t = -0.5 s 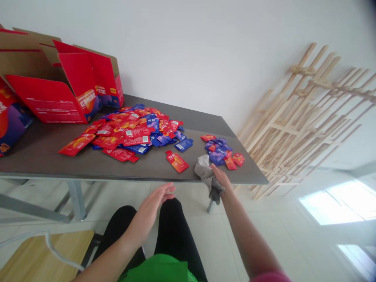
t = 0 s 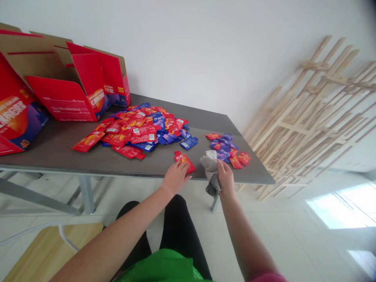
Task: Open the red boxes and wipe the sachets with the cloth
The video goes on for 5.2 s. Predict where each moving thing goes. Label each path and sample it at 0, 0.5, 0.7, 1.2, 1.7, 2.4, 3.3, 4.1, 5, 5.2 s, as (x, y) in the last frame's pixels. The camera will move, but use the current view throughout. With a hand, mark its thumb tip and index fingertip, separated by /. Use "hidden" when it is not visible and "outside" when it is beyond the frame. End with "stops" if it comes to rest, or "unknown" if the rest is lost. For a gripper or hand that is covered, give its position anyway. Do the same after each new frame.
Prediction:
grey cloth: (211, 172) (214, 216) (209, 219) (199, 192) (186, 231) (188, 213) hidden (168, 190) (159, 188) (163, 197)
red sachet: (184, 162) (196, 191) (191, 197) (171, 198) (163, 187) (176, 196) hidden (206, 148) stops
blue sachet: (189, 143) (189, 143) (189, 143) (189, 143) (189, 143) (189, 143) (189, 143) (186, 144) (186, 177) (182, 189)
left hand: (193, 177)/(193, 168) (186, 206)/(198, 197) (175, 204)/(182, 188) (168, 185)/(174, 185) (157, 173)/(169, 171) (170, 179)/(177, 180) (177, 180)/(183, 179) (165, 178)/(162, 173) (161, 182)/(158, 172) (169, 185)/(163, 172)
right hand: (219, 159)/(214, 161) (202, 178)/(195, 188) (197, 185)/(191, 188) (200, 187)/(198, 180) (186, 210)/(181, 208) (185, 196)/(182, 192) unknown

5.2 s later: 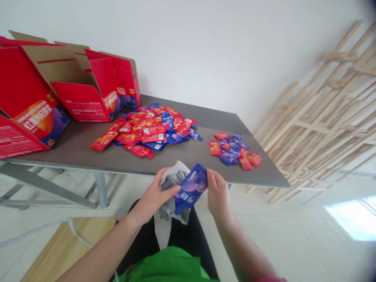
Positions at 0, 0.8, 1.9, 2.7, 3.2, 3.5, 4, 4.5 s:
grey cloth: (172, 196) (198, 201) (161, 207) (175, 221) (181, 232) (170, 192) (185, 188) (173, 208)
blue sachet: (191, 188) (215, 177) hidden (220, 146) stops
blue sachet: (196, 135) (196, 135) (193, 134) (191, 190) (197, 196) (202, 189) (200, 195) (206, 190)
left hand: (178, 184)/(173, 170) (194, 215)/(203, 202) (161, 201)/(159, 191) (175, 191)/(183, 194) (184, 199)/(181, 191) (172, 189)/(166, 176) (175, 204)/(184, 194) (176, 206)/(182, 200)
right hand: (209, 170)/(205, 183) (224, 173)/(219, 162) (191, 142)/(192, 137) (207, 178)/(195, 175) (211, 183)/(200, 173) (210, 178)/(200, 172) (208, 180)/(197, 178) (217, 179)/(206, 175)

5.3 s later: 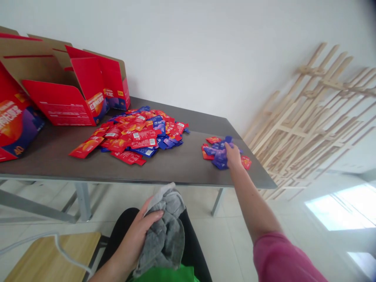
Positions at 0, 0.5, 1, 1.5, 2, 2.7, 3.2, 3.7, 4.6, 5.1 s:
grey cloth: (163, 231) (157, 227) (155, 227) (157, 215) (162, 208) (179, 230) (171, 235) (164, 232) (171, 173) (173, 214)
red sachet: (175, 135) (175, 135) (177, 133) (186, 176) (207, 187) (188, 195) (217, 154) stops
blue sachet: hidden hidden hidden hidden hidden hidden (175, 139) (175, 139) (179, 193) (158, 190)
left hand: (163, 210)/(162, 194) (155, 209)/(154, 194) (155, 207)/(152, 192) (159, 190)/(159, 182) (168, 194)/(164, 187) (181, 201)/(187, 199) (173, 213)/(175, 204) (167, 209)/(168, 200) (170, 188)/(172, 179) (161, 186)/(173, 189)

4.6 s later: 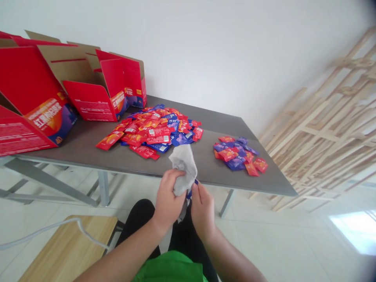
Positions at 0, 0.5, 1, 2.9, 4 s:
grey cloth: (183, 168) (184, 208) (180, 206) hidden (247, 168)
blue sachet: (192, 188) (171, 184) (174, 195) (214, 156) (222, 149)
left hand: (182, 183)/(184, 175) (173, 181)/(185, 184) (177, 188)/(182, 187) (218, 163)/(207, 152) (216, 159)/(214, 149)
right hand: (193, 184)/(184, 186) (183, 203)/(175, 191) (180, 212)/(190, 186) unknown

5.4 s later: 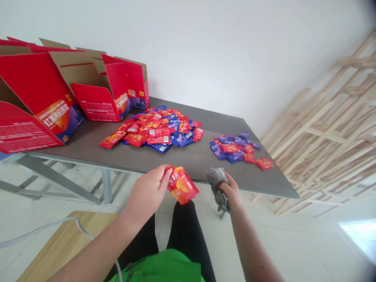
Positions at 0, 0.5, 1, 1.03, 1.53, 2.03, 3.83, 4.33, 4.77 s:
grey cloth: (218, 186) (206, 237) (181, 219) (181, 218) (186, 214) (200, 229) hidden hidden (208, 207)
red sachet: (182, 185) (184, 213) (177, 188) (177, 186) (175, 208) (186, 205) (216, 161) stops
blue sachet: hidden hidden hidden hidden hidden hidden (182, 139) (181, 140) (203, 173)
left hand: (171, 172)/(173, 173) (181, 184)/(187, 186) unknown
right hand: (218, 184)/(214, 173) (193, 221)/(187, 210) (181, 225)/(177, 206) (179, 228)/(172, 211) (187, 219)/(182, 204) (196, 200)/(188, 197) unknown

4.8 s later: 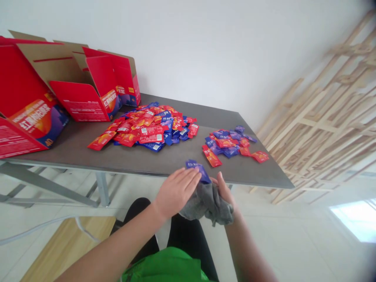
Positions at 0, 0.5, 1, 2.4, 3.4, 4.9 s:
grey cloth: (206, 204) (208, 233) (207, 202) (182, 248) (196, 221) (199, 215)
blue sachet: (198, 171) (191, 200) (176, 204) (183, 179) hidden hidden
blue sachet: (154, 146) (154, 146) (154, 146) (154, 146) (154, 146) (195, 178)
left hand: (193, 185)/(204, 176) (177, 214)/(185, 195) (175, 191)/(180, 187) (181, 169)/(183, 169) (171, 144)/(176, 139) (185, 154)/(193, 149)
right hand: (214, 173)/(203, 193) (197, 202)/(189, 204) (207, 197)/(209, 183) (183, 226)/(181, 220) (203, 209)/(200, 198) (196, 187)/(195, 196)

